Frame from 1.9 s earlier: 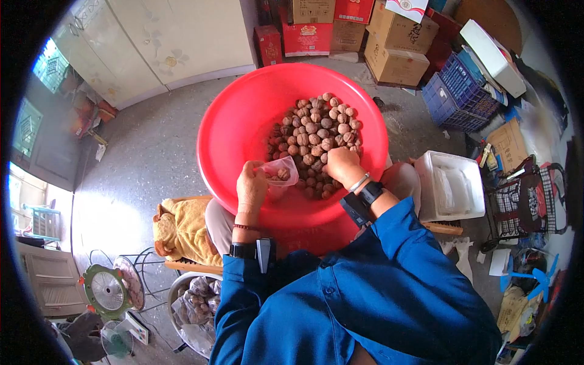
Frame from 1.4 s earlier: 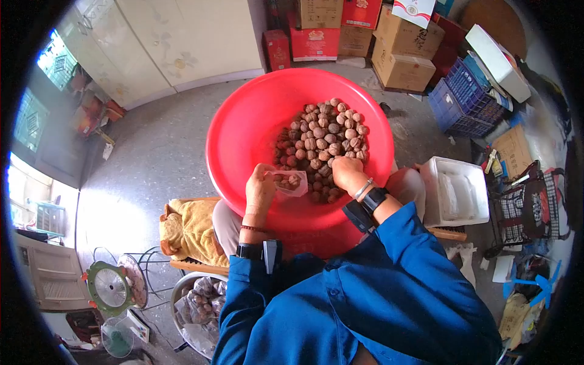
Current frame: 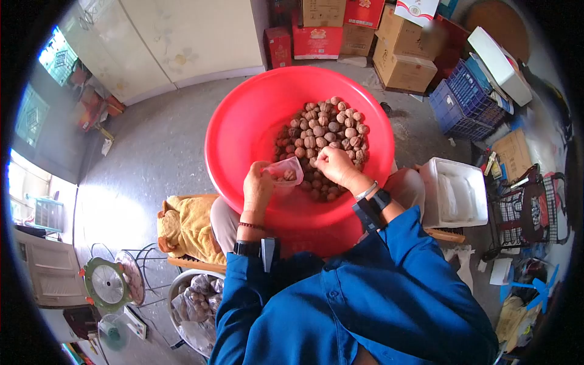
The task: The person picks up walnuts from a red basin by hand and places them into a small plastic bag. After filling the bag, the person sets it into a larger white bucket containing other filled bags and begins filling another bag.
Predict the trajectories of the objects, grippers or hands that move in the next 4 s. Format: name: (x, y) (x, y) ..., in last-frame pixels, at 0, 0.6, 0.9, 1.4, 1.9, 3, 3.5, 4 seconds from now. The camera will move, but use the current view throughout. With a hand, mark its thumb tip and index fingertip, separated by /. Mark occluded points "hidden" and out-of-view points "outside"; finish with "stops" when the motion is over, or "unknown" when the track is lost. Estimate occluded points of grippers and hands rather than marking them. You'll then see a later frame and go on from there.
small clear plastic bag: (284, 175) (291, 182) (289, 179) (289, 179) (288, 176) (294, 178) (294, 185) (289, 192)
left hand: (265, 168)/(269, 162) (272, 171)/(276, 168) (271, 171)/(274, 163) (271, 170)/(272, 161) (271, 169)/(271, 159) (302, 184)/(290, 155) (299, 184)/(286, 164) (271, 184)/(269, 184)
right hand: (316, 160)/(322, 161) (324, 197)/(323, 192) (322, 197)/(322, 193) (307, 156)/(310, 156) (303, 159)/(308, 162) (308, 167)/(308, 166) (303, 176)/(305, 174) (299, 176)/(301, 173)

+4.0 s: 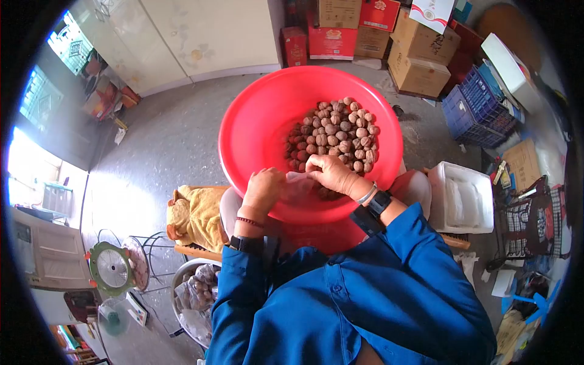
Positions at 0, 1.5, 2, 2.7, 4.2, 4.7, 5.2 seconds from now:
small clear plastic bag: (297, 186) (243, 172) (156, 295) (195, 300) (204, 273) hidden hidden
left hand: (281, 178)/(279, 177) (220, 174)/(219, 178) (136, 300)/(141, 304) (197, 313)/(194, 311) (220, 282)/(206, 274) (215, 179)/(213, 165) (277, 157)/(279, 151)
right hand: (308, 171)/(311, 168) (315, 151)/(317, 148) (313, 158)/(313, 156) (316, 158)/(315, 158) (330, 160)/(330, 161) (323, 165)/(323, 167) (451, 162)/(450, 162)

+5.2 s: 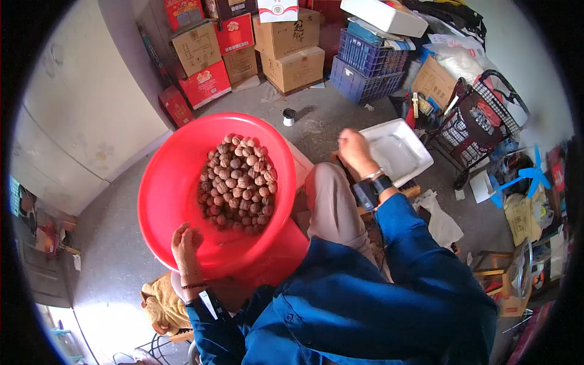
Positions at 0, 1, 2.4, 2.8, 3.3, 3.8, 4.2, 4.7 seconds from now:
small clear plastic bag: hidden (259, 147) (198, 221) (200, 219) (190, 232) (196, 233) (195, 230) (195, 236)
left hand: (187, 227)/(187, 220) (196, 226)/(199, 223) (184, 225)/(193, 226) (186, 225)/(192, 227) (173, 236)/(171, 235) (180, 235)/(179, 234) stops
right hand: (342, 136)/(342, 136) (248, 174)/(251, 176) (195, 224)/(197, 224) (197, 219)/(201, 220) (216, 188)/(220, 188) (240, 189)/(244, 189) (239, 190)/(243, 188) (195, 233)/(196, 227)

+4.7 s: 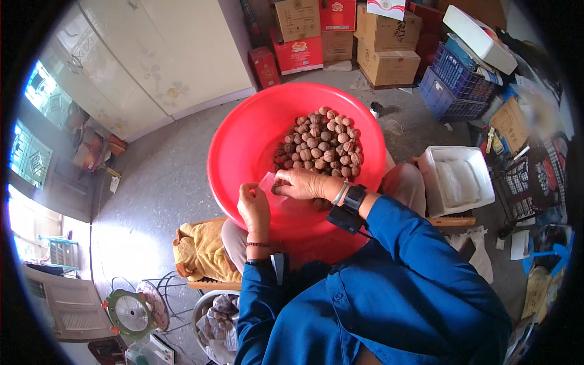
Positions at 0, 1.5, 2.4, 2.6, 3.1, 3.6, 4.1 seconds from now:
brown walnut: hidden (322, 149) (279, 183) hidden hidden hidden hidden
brown walnut: hidden hidden hidden hidden hidden (315, 153) (299, 164)
right hand: (275, 189)/(276, 183) (320, 146)/(326, 140) (291, 172)/(287, 167) (307, 145)/(309, 149) (318, 159)/(317, 158) (323, 158)/(320, 153) (306, 165)/(299, 156)

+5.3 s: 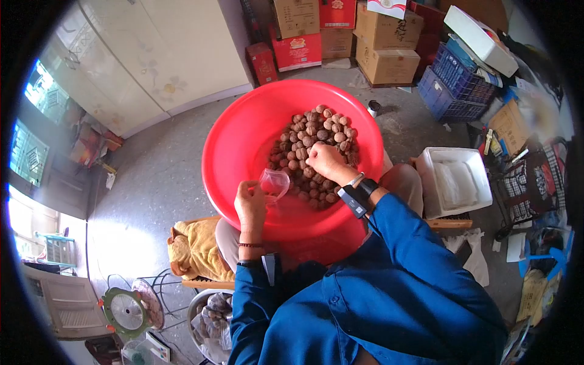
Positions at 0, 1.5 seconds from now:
right hand: (308, 158)/(313, 156) (284, 166)/(280, 161)

